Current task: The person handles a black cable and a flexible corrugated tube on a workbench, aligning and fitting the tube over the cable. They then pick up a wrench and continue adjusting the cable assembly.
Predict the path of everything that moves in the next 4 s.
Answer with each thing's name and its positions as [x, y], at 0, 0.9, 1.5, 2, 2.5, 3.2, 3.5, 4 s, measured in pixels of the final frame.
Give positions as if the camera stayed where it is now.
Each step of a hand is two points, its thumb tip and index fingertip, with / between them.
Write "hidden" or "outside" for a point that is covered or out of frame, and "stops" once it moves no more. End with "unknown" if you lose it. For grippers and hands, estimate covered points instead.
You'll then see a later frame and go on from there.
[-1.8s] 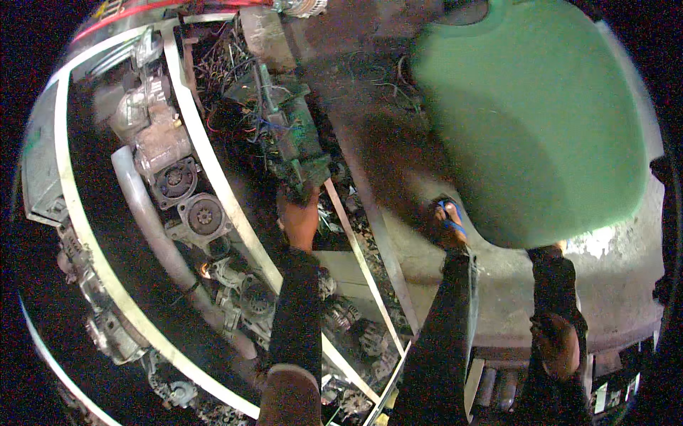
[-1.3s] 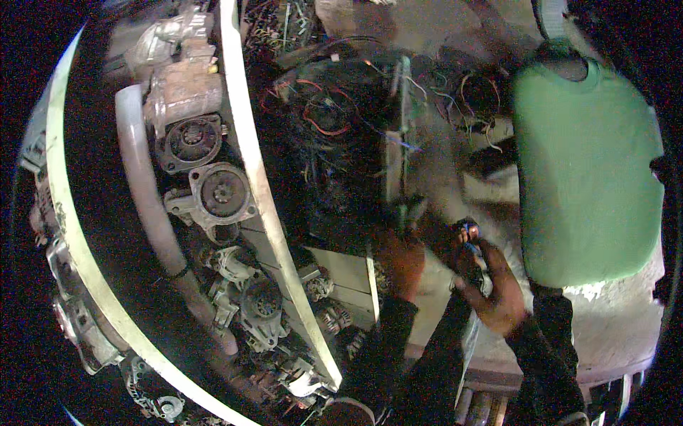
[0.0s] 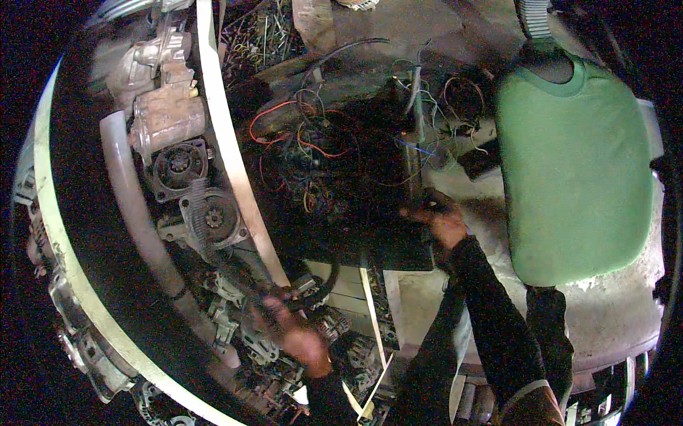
dark bin of scrap wires: [339, 170] [325, 171] [292, 142] hidden hidden hidden hidden hidden
black corrugated tube: [256, 295] [382, 298] [495, 379] hidden hidden hidden hidden hidden
left hand: [268, 297]/[265, 286] [340, 286]/[341, 278] [339, 284]/[325, 276] outside unknown
right hand: [407, 215]/[417, 202] [375, 212]/[392, 207] [349, 194]/[370, 175] unknown

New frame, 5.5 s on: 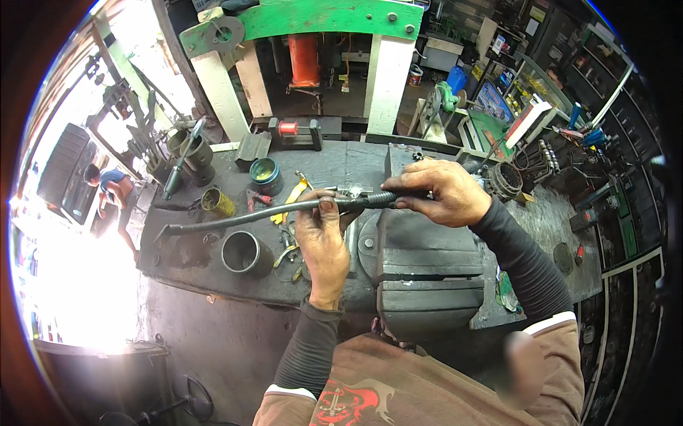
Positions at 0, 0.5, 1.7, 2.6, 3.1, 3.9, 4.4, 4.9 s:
black corrugated tube: [411, 194] [406, 200] [457, 143] [391, 174] [389, 182] [385, 181] [405, 195] [385, 188]
black cable with terminals and yellow tape: [357, 203] [344, 188] [345, 186] [349, 159] [350, 165] [348, 167] [363, 179] [358, 177]
left hand: [327, 200]/[333, 195] [335, 181]/[337, 181] [335, 173]/[339, 181] [349, 148]/[352, 169] [347, 151]/[346, 176] [351, 162]/[351, 163] [370, 174]/[370, 178] [373, 174]/[370, 180]
right hand: [403, 207]/[389, 188] [394, 190]/[378, 176] [387, 206]/[365, 185] [386, 189]/[381, 163] [381, 195]/[380, 176] [374, 198]/[382, 181] [395, 191]/[389, 172] [388, 185]/[392, 175]

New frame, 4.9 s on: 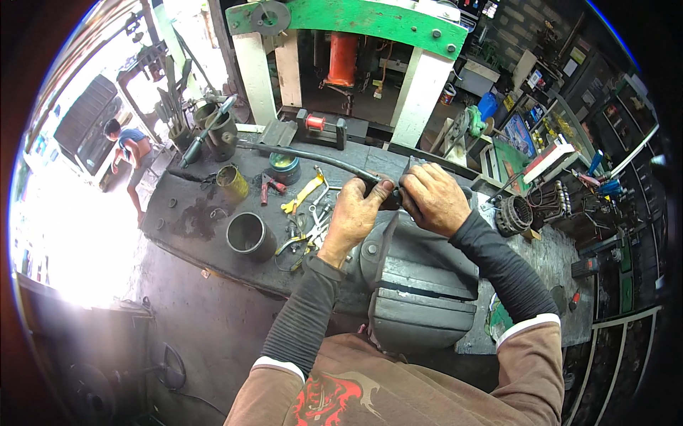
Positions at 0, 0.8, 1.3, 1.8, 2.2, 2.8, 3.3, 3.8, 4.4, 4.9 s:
black corrugated tube: [400, 198] [411, 200] [416, 201] [416, 204] [411, 209] [411, 210] [471, 248] [408, 225] [407, 228] [491, 140]
black cable with terminals and yellow tape: [376, 182] [388, 179] [390, 183] [385, 188] [381, 193] [377, 197] [375, 216] [439, 242] [409, 238] [402, 227]
left hand: [391, 182]/[387, 187] [402, 180]/[405, 189] [397, 182]/[400, 189] [392, 200]/[397, 189] [389, 200]/[392, 201] [381, 203]/[373, 183] [370, 232]/[368, 203] [387, 241]/[389, 221] [384, 242]/[390, 220] [386, 246]/[378, 211]
right hand: [404, 195]/[409, 187] [411, 192]/[416, 187] [411, 212]/[413, 188] [407, 215]/[408, 189] [396, 222]/[402, 193] [397, 227]/[402, 200] [391, 239]/[393, 213] [424, 226]/[408, 216] [423, 242]/[415, 218] [435, 197]/[433, 192]

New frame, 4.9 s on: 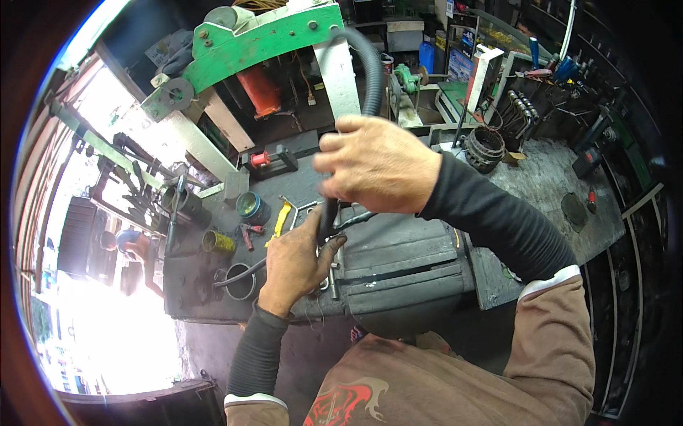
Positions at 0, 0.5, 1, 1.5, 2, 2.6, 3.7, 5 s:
black corrugated tube: [371, 101] [409, 134] [560, 259] [528, 264] [487, 258] [479, 235] [490, 267] [461, 282]
black cable with terminals and yellow tape: [352, 222] [394, 210] [398, 196] [395, 189] [388, 192] stops
left hand: [344, 245]/[324, 218] [333, 245]/[329, 230] [321, 234]/[319, 221] [319, 231]/[317, 217] [314, 234]/[311, 218] [440, 308]/[448, 283] [413, 317]/[418, 293] [310, 263]/[310, 257]
right hand: [343, 187]/[340, 183] [417, 152]/[411, 129] [555, 218]/[555, 203] [520, 225]/[516, 213] [476, 233]/[475, 219] [473, 229]/[475, 216] [482, 245]/[484, 235] [458, 250]/[459, 242]

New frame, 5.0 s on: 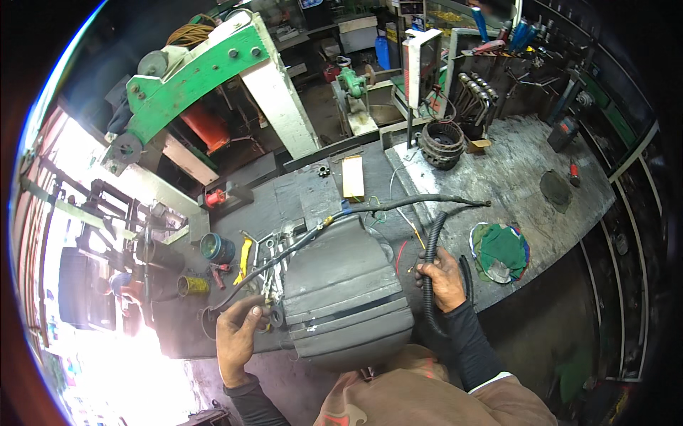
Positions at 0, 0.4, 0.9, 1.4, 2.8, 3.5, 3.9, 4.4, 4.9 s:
black corrugated tube: [429, 298] [428, 298] [429, 298] [438, 288] [418, 252] [432, 254] [431, 261] [467, 247] [458, 260]
black cable with terminals and yellow tape: [333, 217] [333, 217] [333, 217] [333, 217] [333, 215] [299, 259] [314, 304] [347, 286] [351, 350]
left hand: [259, 307]/[262, 299] [253, 322]/[256, 315] [263, 336]/[266, 328] [272, 341]/[274, 334] [263, 270]/[260, 259] [223, 327]/[222, 314] [235, 353]/[231, 338] [247, 343]/[240, 329] [255, 363]/[252, 357]
right hand: [421, 265]/[421, 255] [418, 264]/[419, 253] [417, 264]/[417, 253] [425, 250]/[425, 237] [437, 194]/[438, 188] [437, 205]/[445, 197] [441, 218]/[436, 212] [481, 194]/[473, 193] [471, 227]/[472, 216]

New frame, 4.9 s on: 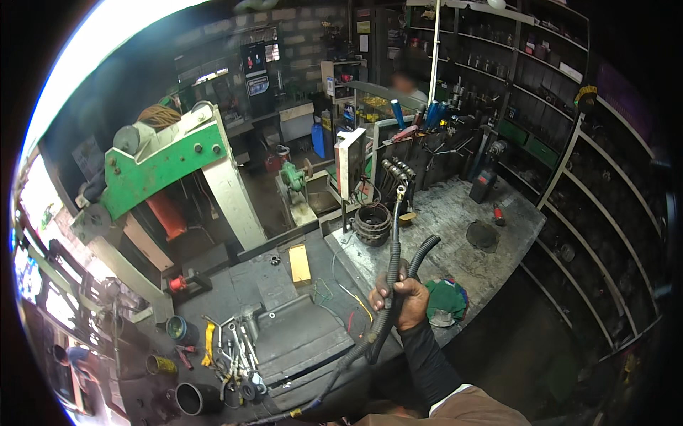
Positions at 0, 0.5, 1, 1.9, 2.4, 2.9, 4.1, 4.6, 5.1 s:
black corrugated tube: [393, 314] [380, 322] [364, 321] [367, 254] [334, 255] [290, 257] [246, 291] [240, 298] [222, 321]
black cable with terminals and yellow tape: [318, 399] [320, 405] [302, 406] [245, 337] [237, 359] [260, 388] [240, 415] [238, 416] [237, 422]
left hand: outside/[229, 423] outside outside outside outside outside outside outside outside
right hand: [397, 286]/[397, 278] [387, 299]/[386, 287] [359, 297]/[351, 294] [346, 207]/[339, 203] [302, 213]/[296, 207] [260, 218]/[255, 205] [218, 273]/[211, 258] [215, 288]/[207, 275] [205, 326]/[192, 309]

